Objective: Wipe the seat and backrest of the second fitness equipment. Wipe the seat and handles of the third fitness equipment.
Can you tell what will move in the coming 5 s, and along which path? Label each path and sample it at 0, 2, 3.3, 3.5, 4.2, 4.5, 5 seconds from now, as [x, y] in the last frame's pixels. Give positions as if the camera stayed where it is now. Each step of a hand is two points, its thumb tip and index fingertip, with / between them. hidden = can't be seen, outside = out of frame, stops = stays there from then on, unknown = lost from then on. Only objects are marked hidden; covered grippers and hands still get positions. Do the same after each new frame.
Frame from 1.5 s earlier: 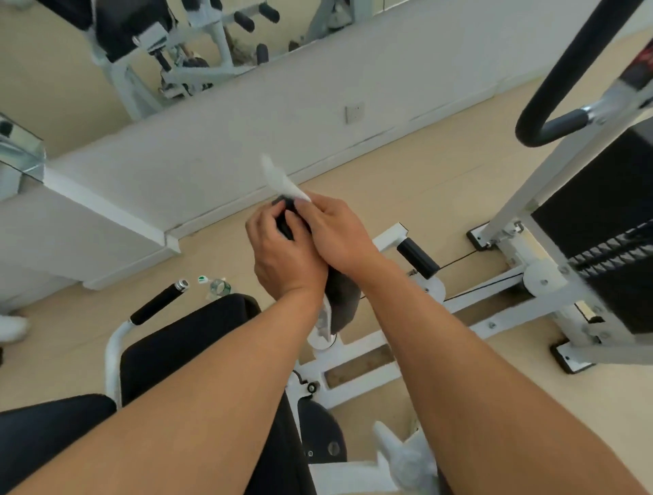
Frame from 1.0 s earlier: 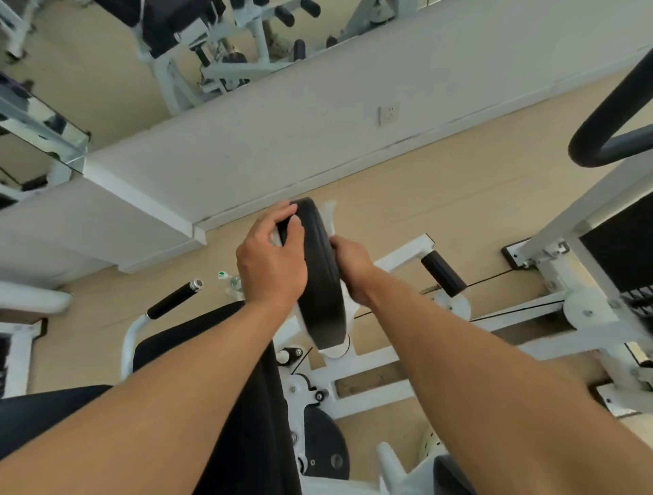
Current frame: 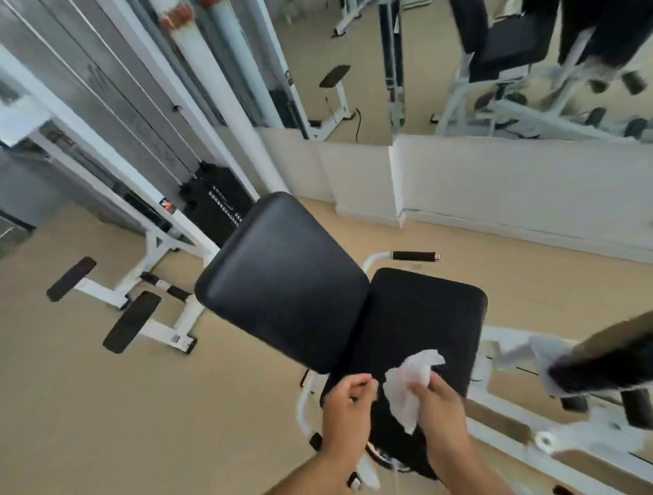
white wet wipe: [410, 383] [296, 260] [320, 303] [254, 278] [71, 341] outside outside
crumpled white wipe: hidden [238, 258] [239, 258] [244, 258] [92, 313] [23, 339] outside
left hand: [373, 379]/[374, 377] [270, 214]/[272, 206] [266, 209]/[268, 202] [262, 205]/[264, 200] [72, 276]/[103, 291] [10, 318]/[13, 329] outside
right hand: [409, 387]/[398, 377] [283, 263]/[296, 250] [303, 300]/[322, 296] [213, 299]/[249, 283] [82, 308]/[60, 300] outside outside

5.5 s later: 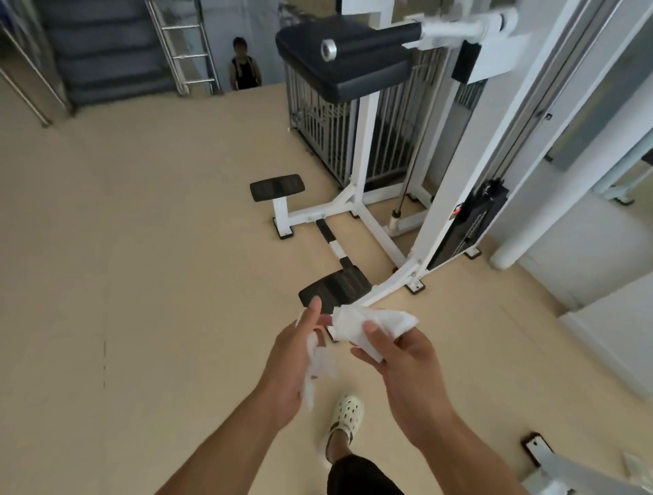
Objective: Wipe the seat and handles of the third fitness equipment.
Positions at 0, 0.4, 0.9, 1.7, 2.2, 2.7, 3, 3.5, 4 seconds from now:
white wet wipe: [367, 327] [319, 217] [276, 176] [268, 157] [260, 155] [252, 162] [226, 155] [221, 143] [254, 102]
crumpled white wipe: [315, 365] [281, 226] [245, 177] [226, 168] [236, 158] [226, 158] [203, 150] [201, 142] [220, 99]
left hand: [327, 301]/[344, 323] [308, 206]/[301, 215] [269, 164]/[272, 172] [252, 151]/[254, 161] [259, 152]/[262, 149] [245, 152]/[240, 130] [227, 142]/[213, 121] [225, 137]/[220, 124] [235, 97]/[238, 103]
right hand: [372, 325]/[361, 316] [329, 207]/[323, 223] [258, 191]/[271, 162] [287, 142]/[274, 146] [263, 151]/[264, 145] [270, 154]/[261, 156] [232, 152]/[230, 150] [228, 139]/[228, 139] [278, 95]/[273, 96]

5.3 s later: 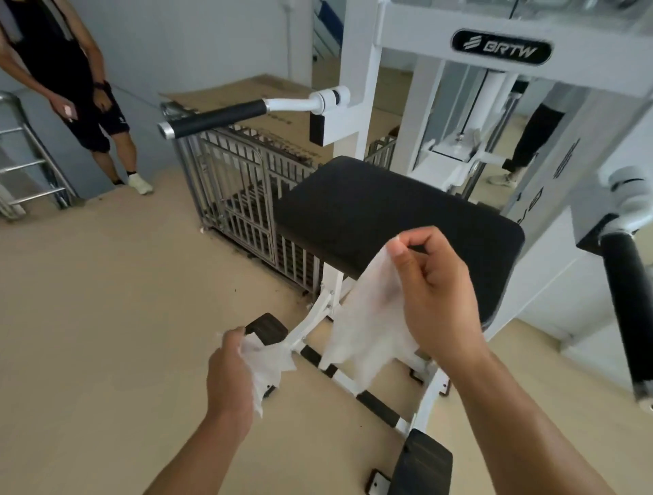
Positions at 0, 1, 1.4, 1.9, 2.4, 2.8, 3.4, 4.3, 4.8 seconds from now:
white wet wipe: [369, 322] [335, 207] [322, 190] [331, 177] [344, 172] [343, 208] [315, 210] [397, 236] [369, 232]
crumpled white wipe: [263, 365] [259, 202] [265, 187] [272, 181] [275, 177] [300, 171] [293, 169] [342, 198] [350, 196]
left hand: [251, 330]/[257, 351] [272, 184]/[276, 200] [278, 172]/[283, 190] [286, 168]/[291, 184] [289, 168]/[292, 181] [313, 162]/[311, 173] [306, 164]/[300, 174] [358, 190]/[350, 198] [364, 187]/[358, 199]
right hand: [395, 241]/[392, 247] [314, 206]/[323, 181] [303, 187]/[315, 167] [318, 167]/[337, 153] [335, 161]/[360, 153] [327, 205]/[359, 191] [296, 210]/[318, 193] [382, 228]/[407, 209] [349, 228]/[372, 210]

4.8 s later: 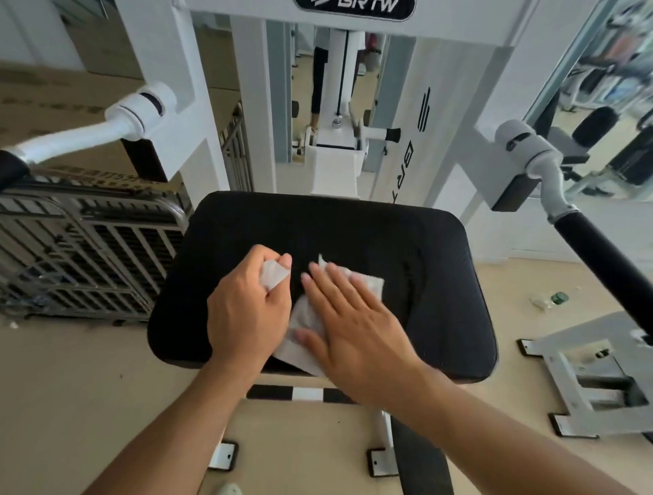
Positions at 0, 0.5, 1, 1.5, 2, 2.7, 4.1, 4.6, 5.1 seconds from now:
white wet wipe: [324, 314] [294, 243] [298, 227] [268, 239] [221, 307] [431, 253] [395, 345] [321, 302] [191, 285]
crumpled white wipe: [272, 275] [219, 282] [203, 292] [39, 336] [121, 279] [355, 284] [332, 296] [197, 322] [81, 322]
left hand: [288, 256]/[284, 272] [231, 253]/[238, 265] [205, 259]/[207, 265] [62, 300]/[54, 304] [152, 253]/[145, 256] [374, 280]/[370, 274] [353, 290]/[341, 280] [219, 307]/[218, 304] [110, 306]/[101, 296]
right hand: [299, 328]/[306, 274] [271, 240]/[291, 201] [270, 224]/[302, 187] [233, 239]/[257, 198] [183, 332]/[204, 268] [424, 239]/[464, 227] [371, 354]/[382, 294] [287, 314]/[307, 256] [147, 299]/[176, 245]

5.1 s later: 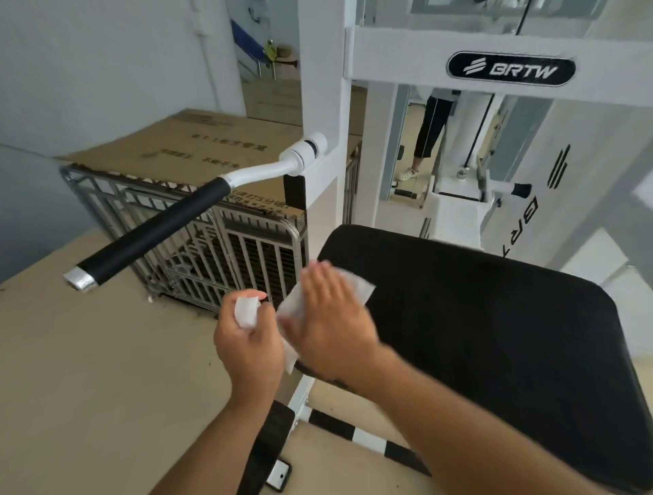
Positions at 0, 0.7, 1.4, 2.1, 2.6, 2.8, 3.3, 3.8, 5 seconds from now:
white wet wipe: [321, 301] [323, 305] [340, 243] [406, 297] [400, 350] [416, 288] [424, 350] [421, 276] [543, 345]
crumpled white wipe: [246, 312] [241, 281] [222, 298] [278, 316] [276, 316] [295, 299] [341, 263] [364, 268] [479, 351]
left hand: [265, 304]/[263, 295] [258, 278]/[257, 273] [238, 292]/[236, 290] [296, 308]/[292, 305] [294, 306]/[292, 301] [308, 292]/[304, 288] [352, 259]/[347, 257] [372, 270]/[368, 260] [494, 349]/[482, 343]
right hand: [291, 305]/[314, 264] [271, 332]/[291, 294] [319, 250]/[323, 224] [381, 291]/[400, 258] [375, 351]/[385, 298] [390, 281]/[420, 243] [400, 348]/[410, 297] [392, 265]/[424, 236] [510, 338]/[516, 293]

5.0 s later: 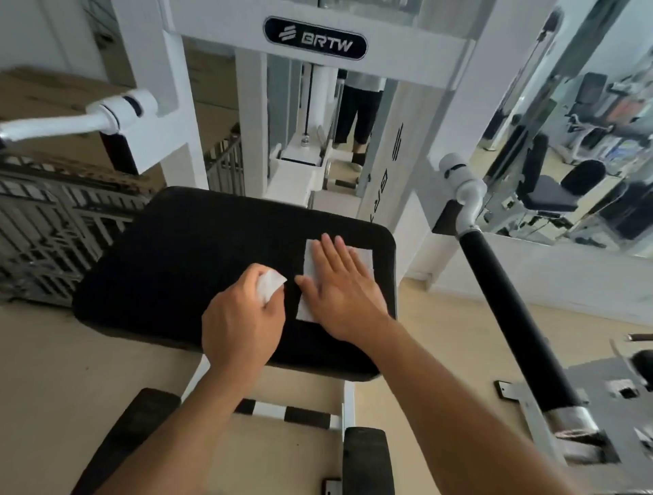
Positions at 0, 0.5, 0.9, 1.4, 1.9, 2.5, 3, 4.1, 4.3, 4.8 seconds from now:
white wet wipe: [332, 278] [443, 380] [511, 371] [467, 279] hidden hidden hidden [168, 340] outside outside
crumpled white wipe: [269, 286] [372, 299] [398, 292] [389, 297] [392, 296] [390, 299] [390, 299] outside outside outside
left hand: [281, 282]/[274, 280] [383, 299]/[377, 289] [406, 289]/[403, 274] [401, 294]/[402, 282] [409, 294]/[408, 278] [412, 291]/[401, 270] [411, 296]/[396, 266] [37, 327]/[12, 308] outside outside
right hand: [301, 274]/[317, 237] [447, 366]/[438, 353] [508, 307]/[510, 286] [458, 235]/[480, 234] [440, 230]/[491, 200] [440, 238]/[499, 187] [449, 252]/[509, 194] [131, 334]/[185, 253] outside outside

